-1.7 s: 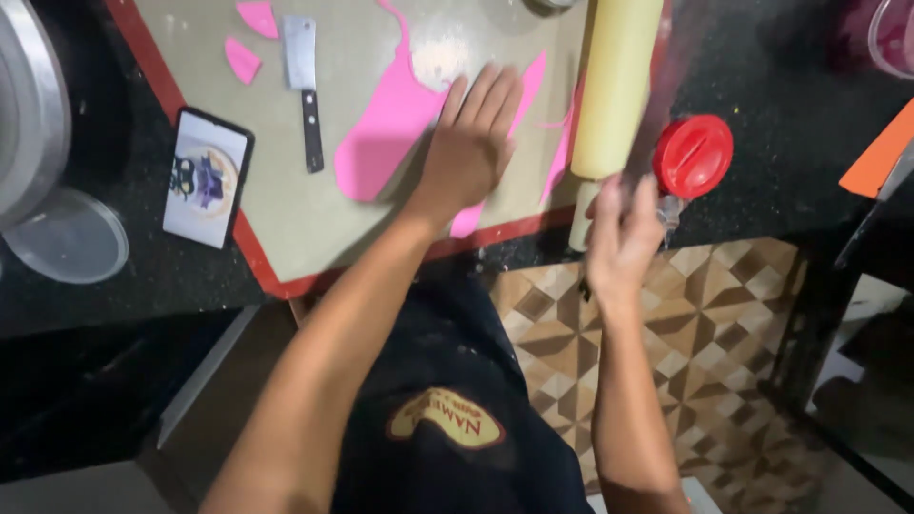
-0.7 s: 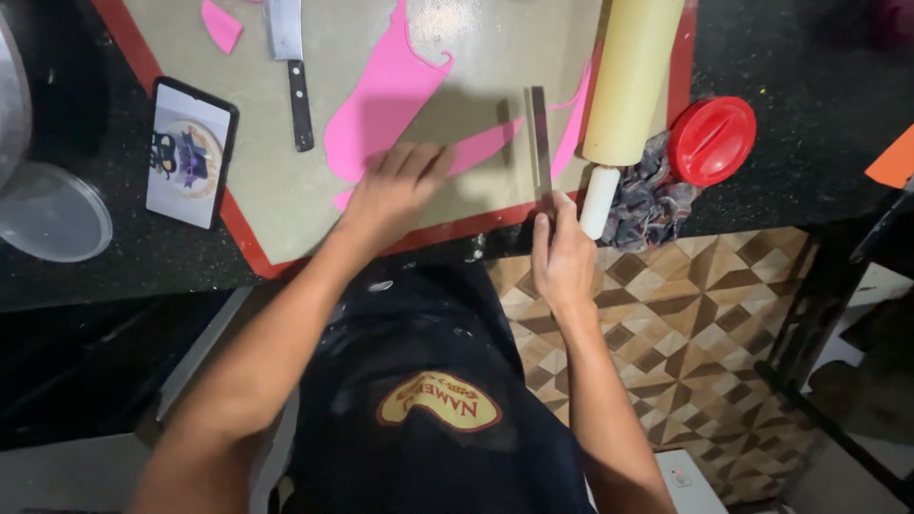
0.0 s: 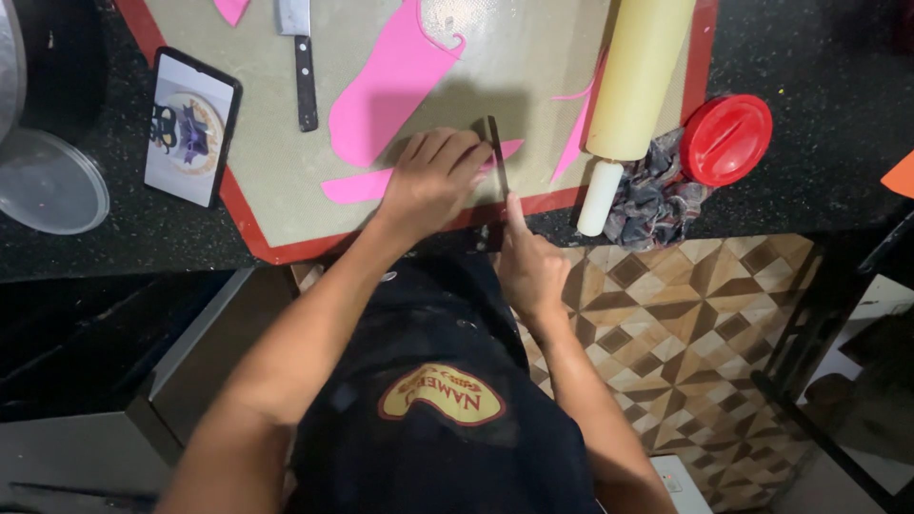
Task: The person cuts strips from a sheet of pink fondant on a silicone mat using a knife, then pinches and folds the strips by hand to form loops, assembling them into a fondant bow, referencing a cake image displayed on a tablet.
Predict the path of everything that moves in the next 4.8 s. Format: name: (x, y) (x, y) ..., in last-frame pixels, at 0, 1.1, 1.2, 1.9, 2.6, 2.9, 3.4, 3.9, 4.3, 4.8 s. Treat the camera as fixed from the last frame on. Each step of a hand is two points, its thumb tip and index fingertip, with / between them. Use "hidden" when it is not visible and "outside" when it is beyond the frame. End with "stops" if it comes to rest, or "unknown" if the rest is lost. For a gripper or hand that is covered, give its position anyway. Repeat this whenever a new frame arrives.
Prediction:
metal ruler: (506, 193) (537, 166) (562, 143) (544, 233) (453, 234) (454, 223) (515, 246) (536, 162) (491, 121) (491, 121)
pink fondant strip: (414, 177) (408, 168) (410, 169) (506, 142) (486, 146) (486, 139) (489, 145) (497, 154) (462, 233) (438, 163)
triangular pink fondant offcut: hidden (569, 92) (587, 75) stops
tiny pink fondant scrap: hidden hidden hidden hidden hidden hidden (331, 193) (325, 211) stops
left hand: (476, 181)/(485, 148) (470, 178)/(471, 138) (452, 186)/(450, 143) (440, 219)/(430, 177) (424, 213)/(418, 204) (419, 208)/(419, 203) (376, 218)/(376, 194) (449, 209)/(434, 202) (434, 257)/(451, 244) (395, 202)/(401, 186)
right hand: (508, 234)/(511, 194) (534, 184)/(549, 141) (555, 163)/(577, 119) (545, 237)/(567, 201) (483, 263)/(458, 228) (487, 259)/(460, 223) (513, 260)/(522, 222) (540, 175)/(564, 111) (445, 232)/(426, 202) (457, 228)/(455, 185)

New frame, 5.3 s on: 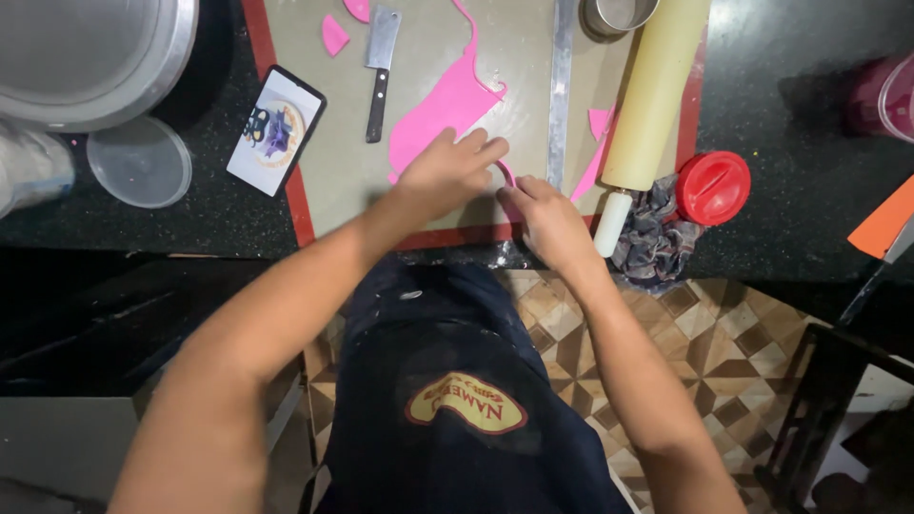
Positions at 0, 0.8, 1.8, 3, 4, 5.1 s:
left hand: (471, 176)/(470, 173) (483, 178)/(481, 169) (482, 178)/(491, 142) (485, 177)/(482, 157) (482, 173)/(479, 166) (483, 173)/(481, 166)
right hand: (518, 212)/(502, 193) (504, 184)/(506, 172) (499, 179)/(500, 166) stops

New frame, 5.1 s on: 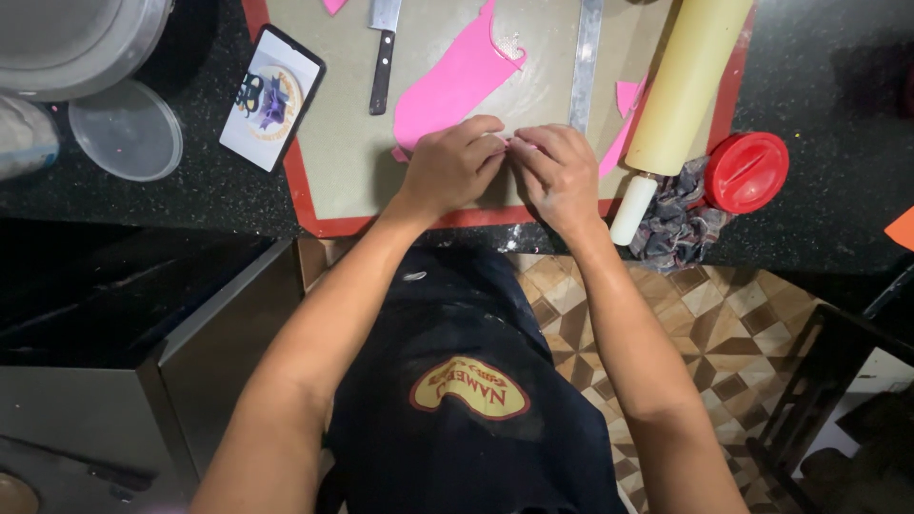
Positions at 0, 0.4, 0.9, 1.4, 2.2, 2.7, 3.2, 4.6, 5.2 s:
pink fondant strip: (508, 141) (506, 138) (503, 140) (503, 140) (504, 142) (503, 142) (520, 148) (520, 118) (512, 151)
left hand: (501, 152)/(498, 145) (499, 153)/(499, 144) (492, 158)/(498, 144) (495, 153)/(500, 140) (498, 152)/(499, 143) (496, 152)/(499, 142) (503, 162)/(503, 146) (502, 137)/(500, 115) (504, 154)/(499, 134)
right hand: (517, 158)/(515, 142) (520, 161)/(512, 142) (515, 156)/(513, 142) (516, 157)/(513, 141) (515, 156)/(515, 145) (515, 155)/(513, 145) (573, 147)/(579, 129) (531, 141)/(532, 129) (524, 160)/(530, 142)

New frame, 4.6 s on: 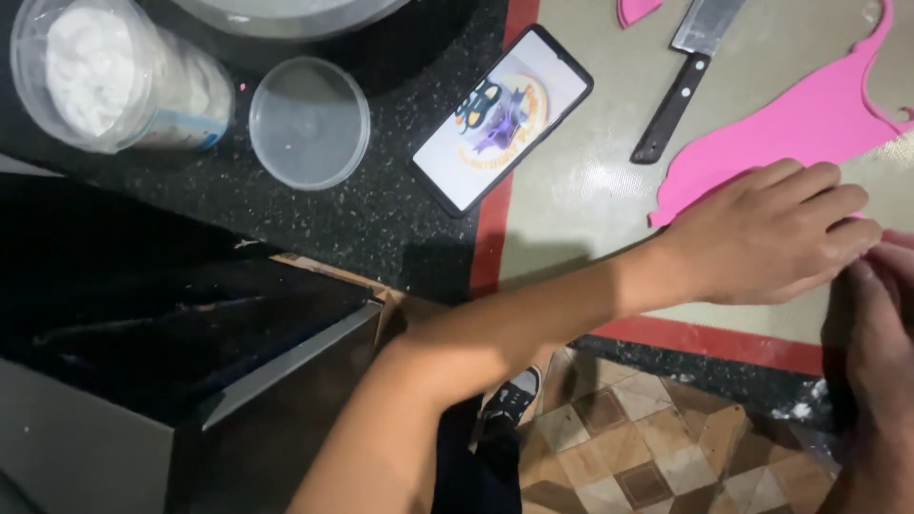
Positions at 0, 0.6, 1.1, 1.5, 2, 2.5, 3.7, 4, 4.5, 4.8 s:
pink fondant strip: (874, 233) (893, 295) (854, 301) (844, 303) (850, 288) (821, 299) (843, 304) stops
left hand: (841, 255)/(860, 223) (886, 298)/(883, 260) (787, 305)/(835, 277) (811, 319)/(879, 288) (821, 292)/(894, 253) (798, 317)/(862, 282) (832, 317)/(870, 287) stops
right hand: (855, 268)/(862, 250) (902, 314)/outside (836, 333)/(872, 309) (852, 323)/(882, 307) (834, 312)/(867, 300) (816, 321)/(846, 302) (831, 325)/(863, 319) stops

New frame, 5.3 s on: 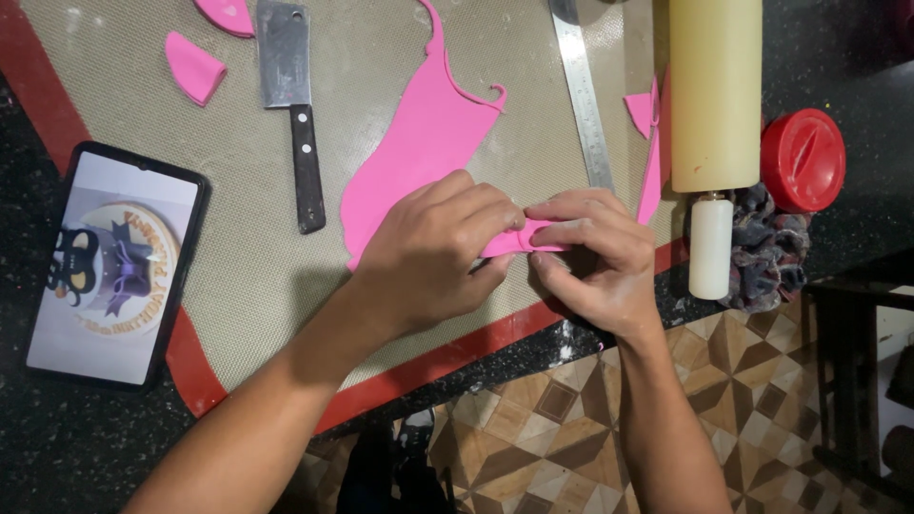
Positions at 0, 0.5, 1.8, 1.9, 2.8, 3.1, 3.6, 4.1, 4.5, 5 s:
pink fondant strip: (518, 238) (518, 238) (519, 238) (519, 238) (526, 236) (526, 235) (523, 237) (528, 240) (531, 260) (527, 259)
left hand: (509, 257)/(512, 223) (507, 256)/(511, 223) (505, 257)/(512, 222) (505, 257)/(512, 222) (518, 255)/(540, 204) (516, 253)/(537, 205) (515, 254)/(535, 206) (505, 253)/(504, 222) (505, 276)/(507, 255) (514, 266)/(510, 255)
right hand: (537, 255)/(539, 237) (539, 253)/(547, 241) (538, 255)/(550, 245) (538, 253)/(551, 247) (540, 249)/(553, 241) (539, 251)/(551, 239) (536, 252)/(548, 241) (534, 253)/(540, 210) (537, 264)/(543, 251) (537, 261)/(541, 247)

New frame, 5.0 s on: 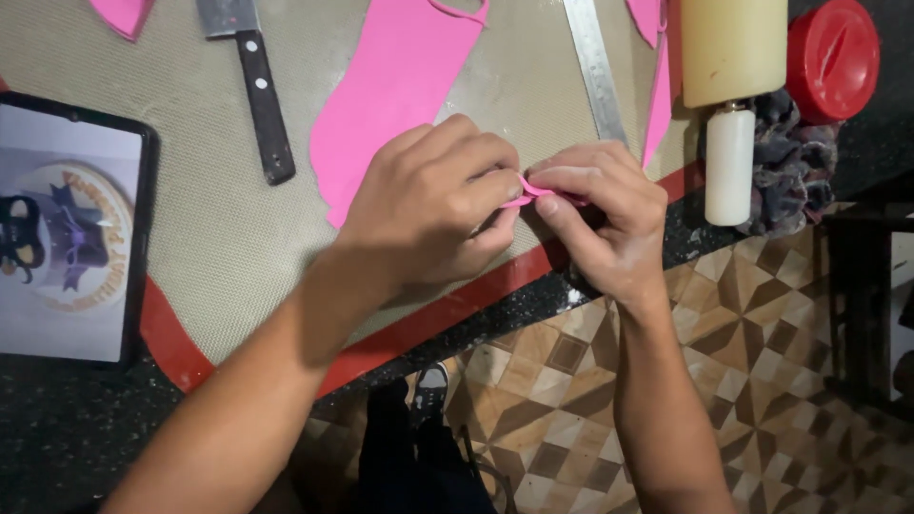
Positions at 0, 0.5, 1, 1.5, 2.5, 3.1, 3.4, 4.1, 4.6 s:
left hand: (512, 201)/(507, 188) (504, 213)/(504, 198) (509, 206)/(502, 194) (516, 201)/(508, 184) (507, 207)/(500, 192) (517, 205)/(509, 187) (518, 206)/(516, 192) (503, 222)/(503, 204) (508, 233)/(508, 211)
right hand: (537, 196)/(541, 178) (539, 187)/(534, 181) (537, 188)/(537, 174) (539, 205)/(551, 182) (538, 214)/(555, 192) (536, 210)/(554, 196) (529, 210)/(549, 184) (524, 218)/(534, 192) (524, 240)/(531, 211)

